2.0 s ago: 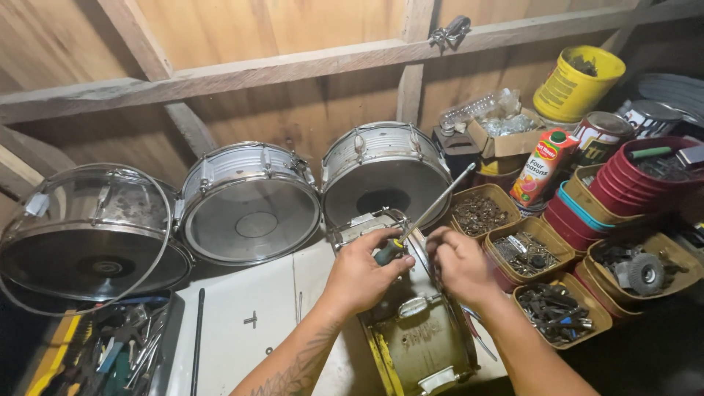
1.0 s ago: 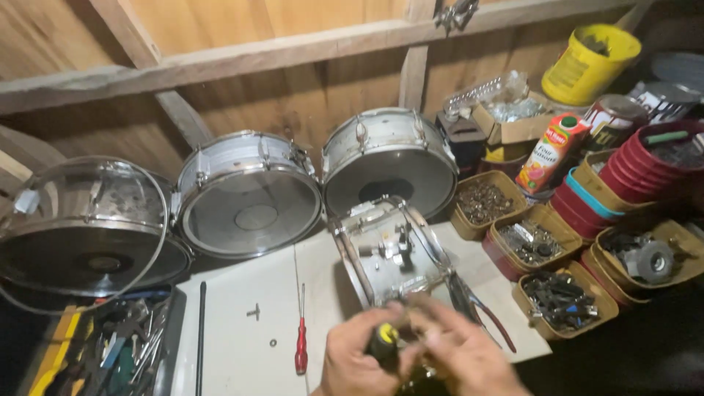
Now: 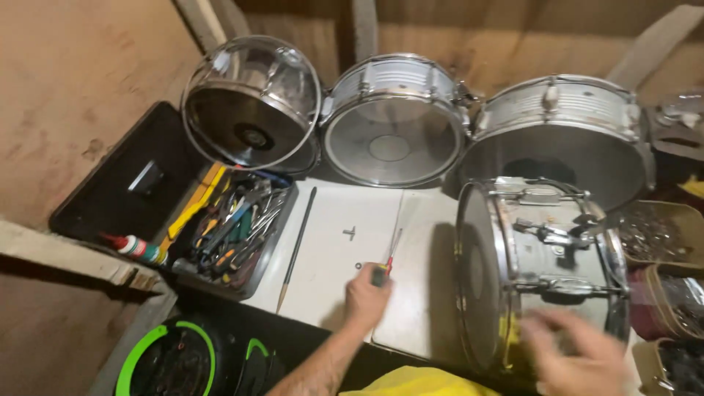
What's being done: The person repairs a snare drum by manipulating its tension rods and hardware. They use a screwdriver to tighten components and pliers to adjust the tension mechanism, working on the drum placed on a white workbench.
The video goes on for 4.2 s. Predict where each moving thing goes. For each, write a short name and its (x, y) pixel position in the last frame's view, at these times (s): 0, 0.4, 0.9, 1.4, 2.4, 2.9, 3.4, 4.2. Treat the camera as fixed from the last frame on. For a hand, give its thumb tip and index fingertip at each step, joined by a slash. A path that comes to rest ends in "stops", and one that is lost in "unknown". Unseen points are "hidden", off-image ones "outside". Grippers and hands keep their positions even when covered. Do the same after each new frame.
green and yellow screwdriver: (385, 267) (331, 255) (334, 248) (466, 280) (486, 292) (493, 292) (500, 292) (488, 277)
worn snare drum with yellow-stained shell: (541, 280) (534, 284) (540, 284) (544, 291) (552, 296) stops
left hand: (388, 281)/(385, 271) (343, 273)/(338, 275) (339, 278)/(336, 267) (432, 320)/(444, 277) (440, 305)/(464, 299) unknown
right hand: (521, 328)/(523, 309) (579, 236)/(609, 226) (585, 228)/(601, 226) (587, 246)/(602, 230) (590, 267)/(609, 240) (596, 268)/(609, 246) (595, 265)/(615, 240) (589, 262)/(609, 234)

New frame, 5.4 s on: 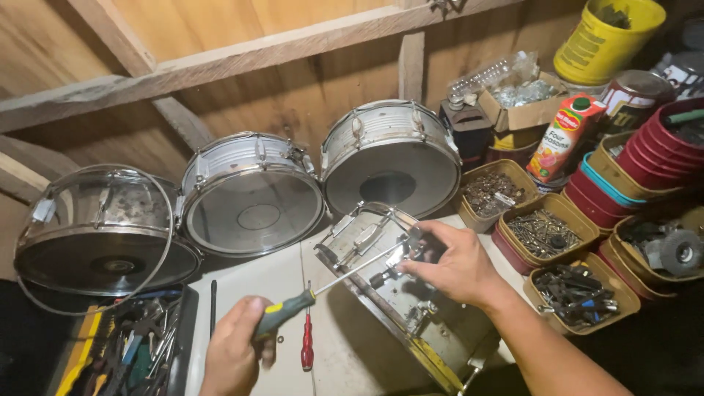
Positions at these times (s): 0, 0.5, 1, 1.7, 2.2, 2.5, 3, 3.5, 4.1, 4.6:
green and yellow screwdriver: (321, 290) (322, 272) (320, 270) (322, 273) (325, 281) (326, 271) (327, 267) (323, 275) (324, 272) (328, 278)
worn snare drum with yellow-stained shell: (409, 297) (421, 302) (431, 302) (435, 300) (425, 301) stops
left hand: (258, 303)/(275, 308) (253, 274)/(275, 277) (258, 288)/(260, 265) (254, 278)/(272, 275) (257, 292)/(275, 277) (263, 281)/(267, 273) (256, 273)/(270, 271) (274, 305)/(259, 268) (275, 283)/(257, 256) (280, 301)/(273, 269)
right hand: (404, 266)/(411, 233) (399, 274)/(411, 235) (401, 273)/(413, 238) (404, 278)/(411, 244) (402, 277)/(410, 235) (411, 278)/(415, 237) (410, 279)/(410, 245) (410, 280)/(409, 247) (417, 281)/(417, 248) (418, 281)/(420, 248)

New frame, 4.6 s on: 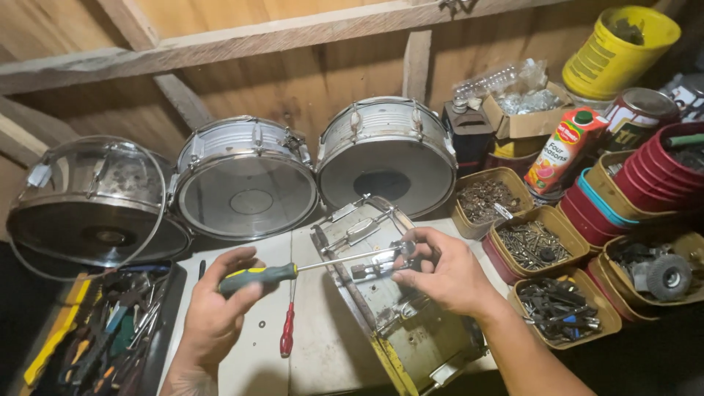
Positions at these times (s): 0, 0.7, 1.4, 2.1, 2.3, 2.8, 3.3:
green and yellow screwdriver: (307, 267) (309, 274) (308, 272) (321, 227) (322, 220) (347, 226) (343, 230)
left hand: (256, 286)/(254, 254) (247, 275)/(259, 264) (273, 302)/(270, 275) (327, 271)/(325, 272) (336, 264)/(333, 257) (355, 270)/(352, 257) (356, 272)/(355, 264)
right hand: (396, 278)/(402, 245) (390, 274)/(395, 241) (392, 274)/(396, 239) (387, 265)/(386, 232) (387, 265)/(391, 228) (392, 281)/(396, 268) (395, 284)/(406, 273)

